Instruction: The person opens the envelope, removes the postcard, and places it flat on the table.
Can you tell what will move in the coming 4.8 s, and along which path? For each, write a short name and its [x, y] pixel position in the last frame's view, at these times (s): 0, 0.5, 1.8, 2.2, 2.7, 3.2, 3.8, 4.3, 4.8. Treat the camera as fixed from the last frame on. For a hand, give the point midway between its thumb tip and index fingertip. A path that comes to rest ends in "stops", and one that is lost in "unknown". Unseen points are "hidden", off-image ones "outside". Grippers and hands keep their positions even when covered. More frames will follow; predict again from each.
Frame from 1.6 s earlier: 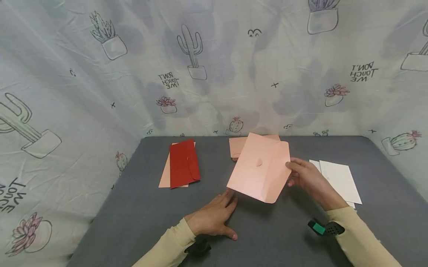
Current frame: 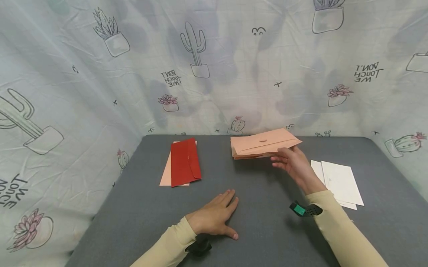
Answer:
right hand: [280, 144] [276, 144] [276, 154] [290, 158] [296, 188] [309, 198] stops

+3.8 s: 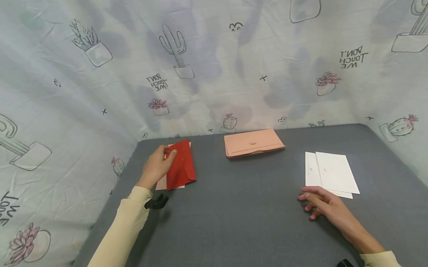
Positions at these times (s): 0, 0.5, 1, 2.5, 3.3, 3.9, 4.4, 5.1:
red envelope: [180, 164] [180, 165] [180, 164] [174, 166] [179, 154] [203, 166] [220, 180] [239, 201]
left hand: [171, 151] [168, 149] [167, 152] [159, 158] [162, 143] [188, 150] [201, 163] [221, 182]

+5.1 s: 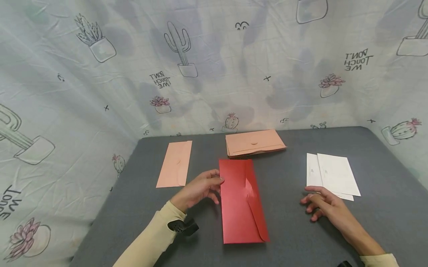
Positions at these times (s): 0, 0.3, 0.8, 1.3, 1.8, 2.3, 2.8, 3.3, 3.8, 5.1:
red envelope: [241, 200] [244, 204] [246, 208] [248, 213] [250, 213] stops
left hand: [224, 181] [226, 186] [231, 191] [230, 196] [227, 193] [242, 224] stops

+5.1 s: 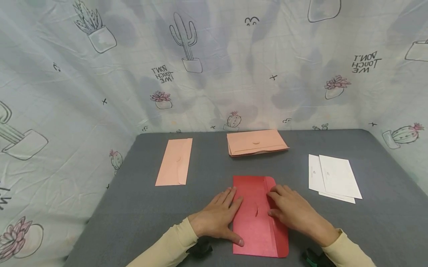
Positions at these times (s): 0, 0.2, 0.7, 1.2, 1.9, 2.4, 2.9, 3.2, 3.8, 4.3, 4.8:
right hand: [267, 205] [267, 206] [262, 207] [259, 202] [260, 204] [263, 202] [265, 196] [267, 193] [267, 192] [269, 192] [269, 195]

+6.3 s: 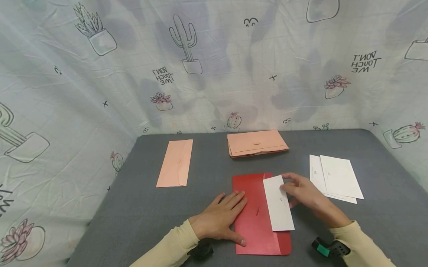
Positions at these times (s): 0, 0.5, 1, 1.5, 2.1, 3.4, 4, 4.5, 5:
white postcard: [278, 204] [280, 201] [284, 197] [284, 193] [285, 188] [304, 178] [313, 175] [321, 174] [329, 173]
right hand: [279, 184] [282, 181] [290, 175] [291, 172] [293, 168] [313, 159] [324, 159] [335, 158] [344, 158]

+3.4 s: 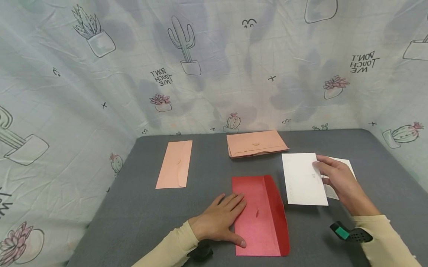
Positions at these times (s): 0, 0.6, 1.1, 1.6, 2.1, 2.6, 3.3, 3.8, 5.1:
white postcard: [304, 179] [312, 176] [321, 174] [328, 173] [334, 174] [335, 176] [335, 179] stops
right hand: [312, 160] [323, 159] [335, 158] [344, 158] [351, 159] [353, 163] [351, 167] [353, 170] [347, 158]

